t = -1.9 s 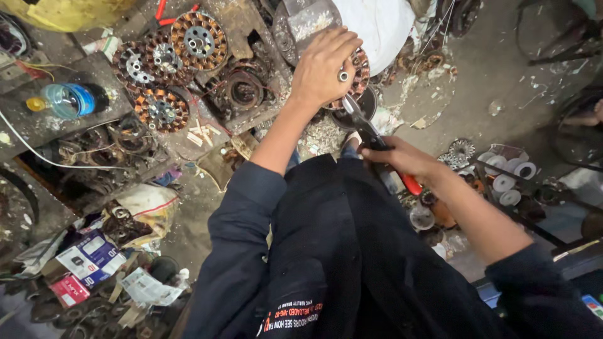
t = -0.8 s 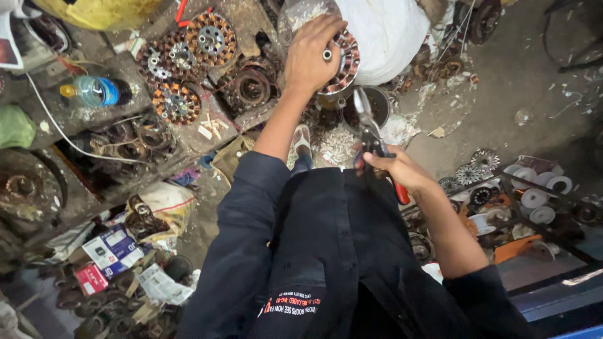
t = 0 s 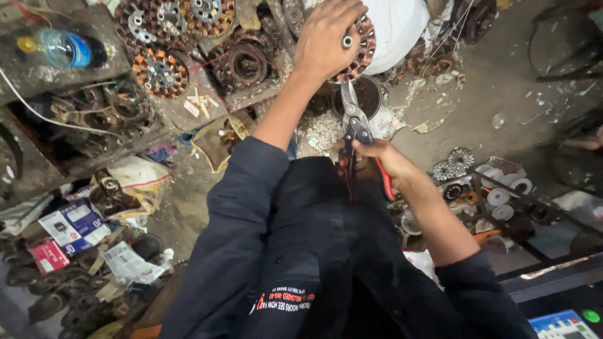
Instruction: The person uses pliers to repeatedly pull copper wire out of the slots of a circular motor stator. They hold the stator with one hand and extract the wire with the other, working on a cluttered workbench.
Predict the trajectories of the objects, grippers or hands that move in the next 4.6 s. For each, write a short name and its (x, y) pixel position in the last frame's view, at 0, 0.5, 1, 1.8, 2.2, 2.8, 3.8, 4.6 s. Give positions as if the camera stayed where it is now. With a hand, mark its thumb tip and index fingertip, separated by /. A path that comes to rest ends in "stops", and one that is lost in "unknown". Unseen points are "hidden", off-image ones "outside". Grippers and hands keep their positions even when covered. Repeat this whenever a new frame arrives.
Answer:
red and black handled cutting pliers: (358, 134) (355, 128) (351, 130) (352, 133) (346, 126) (398, 152) (377, 117) (369, 125)
round motor stator with dark copper windings: (345, 47) (340, 45) (344, 47) (341, 51) (340, 52) (327, 56) (341, 41) (335, 55)
left hand: (349, 32)/(358, 10) (345, 32)/(355, 11) (347, 32)/(360, 10) (343, 33)/(357, 10) (344, 36)/(355, 15) (332, 38)/outside (345, 33)/(351, 10) (341, 39)/(354, 18)
right hand: (353, 147)/(338, 150) (344, 144)/(342, 149) (339, 140)/(342, 147) (343, 149)/(344, 146) (336, 129)/(348, 118) (378, 164)/(382, 157) (366, 135)/(360, 141) (356, 137)/(360, 144)

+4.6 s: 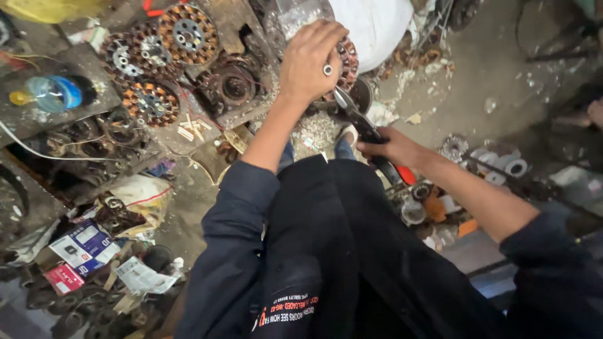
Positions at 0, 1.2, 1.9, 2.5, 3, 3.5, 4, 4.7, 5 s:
red and black handled cutting pliers: (369, 134) (372, 141) (365, 143) (354, 143) (424, 190) (411, 151) (350, 148) (350, 146) (351, 138)
round motor stator with dark copper windings: (328, 69) (334, 73) (326, 77) (308, 79) (315, 79) (316, 57) (313, 58) stops
left hand: (332, 52)/(343, 30) (341, 59)/(348, 42) (336, 61)/(344, 48) (317, 62)/(324, 46) (328, 54)/(336, 38) (321, 40)/(332, 21) (323, 39)/(332, 23) stops
right hand: (357, 148)/(362, 153) (355, 151)/(367, 157) (349, 149)/(353, 153) (348, 164)/(358, 149) (438, 180)/(435, 180) (396, 167)/(396, 158) (349, 162)/(339, 151) (345, 157)/(330, 149) (351, 149)/(343, 153)

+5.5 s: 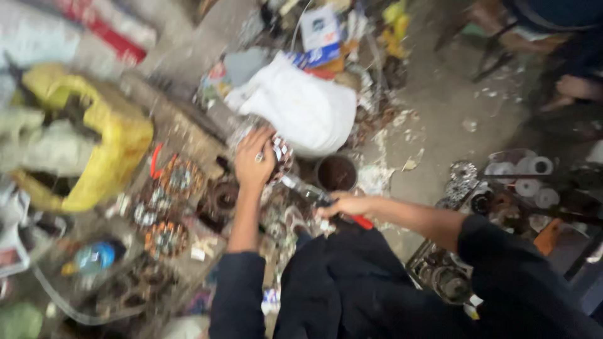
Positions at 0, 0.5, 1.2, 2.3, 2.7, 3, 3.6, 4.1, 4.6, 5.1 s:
red and black handled cutting pliers: (322, 199) (321, 206) (321, 208) (324, 189) (376, 194) (425, 257) (415, 227) (400, 229) (358, 208) (328, 207)
round motor stator with dark copper windings: (268, 158) (270, 164) (272, 165) (272, 147) (268, 150) (266, 146) (271, 145) (279, 144) (280, 154) (284, 153)
left hand: (270, 143)/(273, 130) (269, 146)/(274, 133) (272, 145)/(275, 132) (277, 134)/(279, 127) (269, 133)/(273, 125) (266, 129)/(270, 118) (271, 130)/(275, 120) (279, 132)/(279, 120) (286, 139)/(283, 129) (285, 138)/(287, 131)
right hand: (322, 216)/(322, 217) (317, 220)/(324, 221) (315, 214)/(320, 207) (316, 200)/(317, 187) (364, 200)/(370, 192) (410, 242)/(414, 248) (401, 218)/(398, 221) (391, 225)/(389, 223) (353, 220)/(351, 210) (323, 221)/(323, 220)

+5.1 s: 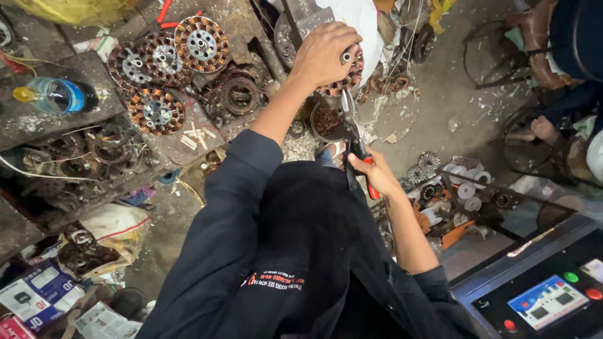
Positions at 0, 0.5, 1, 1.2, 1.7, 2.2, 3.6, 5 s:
red and black handled cutting pliers: (357, 145) (356, 136) (373, 141) (364, 136) (371, 136) (373, 142) (404, 173) (365, 149)
round motor stator with dark copper windings: (339, 65) (336, 63) (339, 73) (341, 66) (351, 69) (356, 71) (339, 64) (345, 74)
left hand: (352, 47)/(356, 41) (353, 47)/(356, 41) (353, 52)/(357, 46) (355, 53)/(357, 47) (365, 53)/(369, 46) (370, 58)/(375, 48) (352, 42)/(358, 32) (354, 56)/(365, 45)
right hand: (347, 156)/(343, 155) (352, 143)/(351, 148) (362, 144)/(360, 148) (357, 149)/(359, 150) (360, 145)/(363, 147) (361, 154)/(362, 154) (397, 165)/(396, 166) (367, 159)/(351, 154)

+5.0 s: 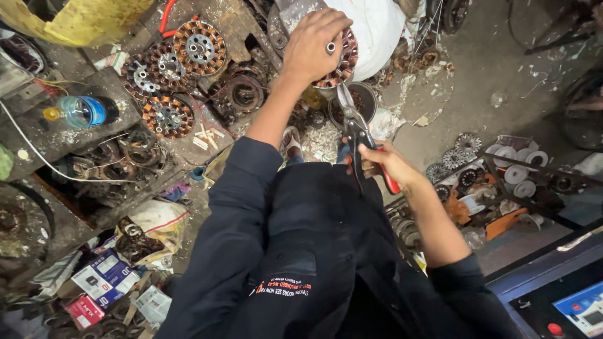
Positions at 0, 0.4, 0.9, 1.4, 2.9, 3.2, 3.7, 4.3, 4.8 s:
red and black handled cutting pliers: (359, 136) (366, 133) (364, 131) (365, 131) (362, 132) (384, 140) (427, 186) (445, 170) (457, 143)
round motor stator with dark copper windings: (329, 57) (334, 54) (325, 62) (328, 64) (339, 67) (336, 63) (339, 58) (340, 52) (333, 45)
left hand: (336, 35)/(347, 21) (342, 38)/(349, 26) (337, 40)/(346, 28) (333, 47)/(340, 37) (346, 48)/(356, 38) (347, 44)/(352, 38) (353, 33)/(363, 23) (351, 31)/(362, 22) (342, 21)/(344, 9)
right hand: (360, 147)/(345, 142) (357, 151)/(358, 151) (361, 146)/(354, 148) (365, 148)/(360, 149) (354, 136)/(365, 130) (374, 154)/(379, 146) (427, 172)/(424, 175) (470, 156)/(458, 160) (466, 138)/(457, 121)

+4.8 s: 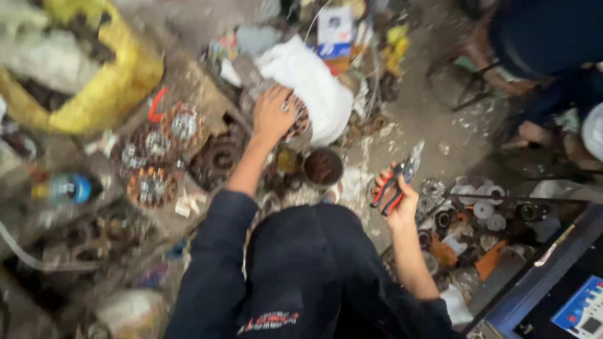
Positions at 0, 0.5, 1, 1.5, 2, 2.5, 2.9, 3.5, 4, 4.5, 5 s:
red and black handled cutting pliers: (398, 181) (324, 182) (319, 179) (321, 177) (321, 183) (331, 182) (331, 179) (358, 200) (334, 197) (322, 193) (325, 188)
round motor stator with dark copper windings: (286, 115) (285, 124) (285, 124) (285, 128) (294, 130) (295, 130) (296, 130) (287, 132) stops
left hand: (291, 98)/(291, 90) (289, 109)/(292, 102) (289, 108)/(293, 101) (292, 113)/(297, 106) (296, 119)/(304, 109) unknown
right hand: (403, 176)/(393, 164) (322, 195)/(320, 194) (323, 185)/(319, 191) (324, 187)/(318, 187) (318, 195)/(325, 196) (323, 196)/(331, 195) (323, 192)/(329, 194) (347, 207)/(344, 206) (330, 210)/(321, 205) (321, 204)/(311, 205) (324, 197)/(321, 201)

